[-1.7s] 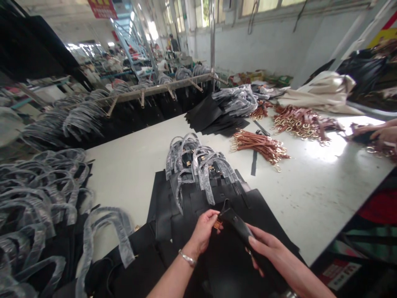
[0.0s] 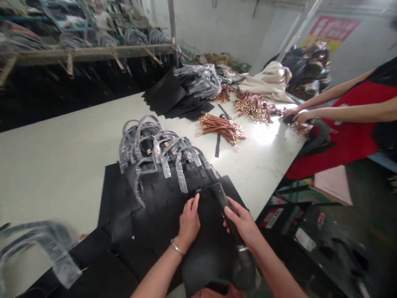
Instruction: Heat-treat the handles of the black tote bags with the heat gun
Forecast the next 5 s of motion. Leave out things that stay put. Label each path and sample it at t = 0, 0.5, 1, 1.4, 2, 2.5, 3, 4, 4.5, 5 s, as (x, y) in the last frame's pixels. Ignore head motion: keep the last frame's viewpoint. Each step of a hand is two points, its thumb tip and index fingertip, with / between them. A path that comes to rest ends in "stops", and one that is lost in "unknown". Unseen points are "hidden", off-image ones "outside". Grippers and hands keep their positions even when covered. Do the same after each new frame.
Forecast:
black heat gun with hose: (230, 215) (282, 245) (276, 248) (271, 246) (265, 237) (265, 237) (261, 236) (256, 237) (257, 237) (251, 228)
black tote panel with wrapped handle and clasp strap: (212, 236) (190, 223) (178, 225) (173, 220) (172, 223) (171, 224) (173, 225) (177, 225) stops
left hand: (196, 211)/(200, 197) (177, 196)/(180, 189) (228, 239)/(232, 236) (231, 241)/(225, 235) (233, 211)/(231, 209) (234, 210)/(231, 211) (235, 217)/(230, 218) (225, 204)/(234, 202) (226, 210)/(234, 200) (222, 207)/(231, 197)
right hand: (228, 208)/(227, 198) (280, 236)/(279, 229) (274, 241)/(274, 233) (272, 242)/(270, 234) (264, 233)/(262, 226) (266, 233)/(263, 227) (263, 235)/(261, 228) (258, 236)/(254, 228) (259, 237)/(254, 230) (252, 223)/(246, 220)

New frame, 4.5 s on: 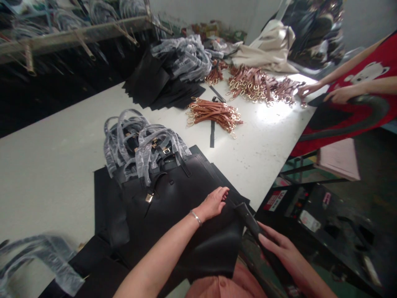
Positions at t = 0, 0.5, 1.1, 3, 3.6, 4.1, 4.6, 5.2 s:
black heat gun with hose: (256, 231) (249, 222) (248, 221) hidden hidden hidden (244, 193) (242, 195)
black tote panel with wrapped handle and clasp strap: (183, 217) (182, 218) (186, 219) (188, 164) (188, 164) (188, 164) (200, 219) (211, 228)
left hand: (224, 204)/(231, 194) (219, 202)/(227, 191) (197, 183)/(191, 171) unknown
right hand: (258, 233)/(253, 222) (250, 218)/(245, 212) (248, 220)/(246, 213) unknown

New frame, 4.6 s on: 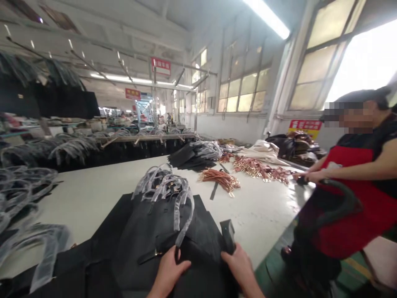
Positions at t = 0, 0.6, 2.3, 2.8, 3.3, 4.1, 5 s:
black heat gun with hose: (229, 240) (226, 240) (252, 285) outside outside outside outside
black tote panel with wrapped handle and clasp strap: (180, 252) (187, 268) outside outside outside outside outside
left hand: (186, 262)/(179, 260) (187, 274)/(177, 281) (170, 281)/(170, 265) (165, 241)/(173, 215) outside outside outside
right hand: (225, 252)/(227, 249) (224, 256)/(228, 251) (245, 292)/outside unknown

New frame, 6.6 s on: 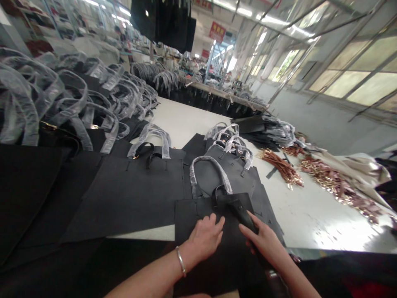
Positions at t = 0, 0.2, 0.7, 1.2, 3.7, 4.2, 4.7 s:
black heat gun with hose: (247, 220) (239, 216) (249, 201) (210, 223) hidden hidden hidden
black tote panel with wrapped handle and clasp strap: (217, 246) (216, 244) (216, 239) (217, 235) (155, 134) (162, 121) (162, 121)
black tote panel with wrapped handle: (131, 197) (131, 197) (131, 197) (131, 197) (138, 161) (141, 156) (154, 140)
left hand: (221, 234)/(225, 219) (218, 248)/(220, 231) (207, 252)/(213, 240) (208, 256)/(212, 244) (161, 151)/(161, 144) (165, 174)/(168, 167) (182, 150)/(182, 147)
right hand: (242, 226)/(243, 213) (235, 226)/(237, 207) (240, 208)/(247, 191) (205, 230)/(202, 216) unknown

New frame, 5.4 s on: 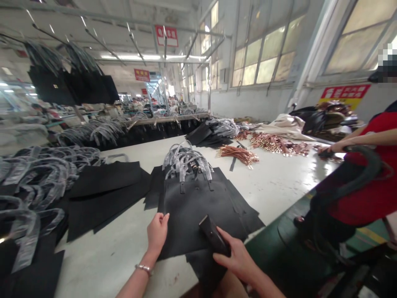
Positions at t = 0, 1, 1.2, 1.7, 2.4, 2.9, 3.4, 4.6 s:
black heat gun with hose: (215, 238) (254, 238) (240, 221) (234, 201) (228, 207) (240, 203) (255, 236) (252, 209)
black tote panel with wrapped handle: (195, 215) (191, 232) (185, 230) stops
left hand: (167, 214)/(165, 222) (231, 254)/(227, 235) (229, 251)/(225, 234) (229, 256)/(224, 238) (219, 239)/(216, 223) (226, 262)/(225, 231) unknown
right hand: (219, 257)/(215, 227) (237, 225)/(242, 230) (229, 214)/(234, 220) (223, 195)/(227, 198) (219, 202)/(223, 206) (232, 200)/(235, 201) (250, 234)/(249, 234) (241, 205)/(245, 208)

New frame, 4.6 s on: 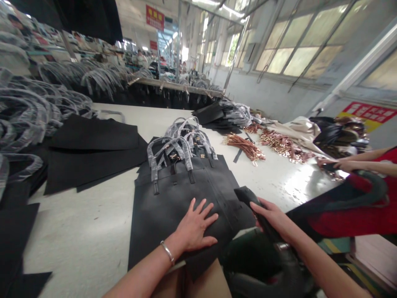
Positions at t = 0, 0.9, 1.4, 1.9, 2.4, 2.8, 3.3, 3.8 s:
black heat gun with hose: (257, 209) (260, 219) (274, 223) (278, 224) (282, 213) (294, 230) (295, 240) (282, 228)
right hand: (247, 203)/(248, 206) (253, 208)/(255, 213) (266, 213)/(269, 219) (271, 216)/(273, 222) (275, 208)/(275, 211) (293, 232)/(289, 223) (299, 244)/(293, 234) (283, 229)/(276, 219)

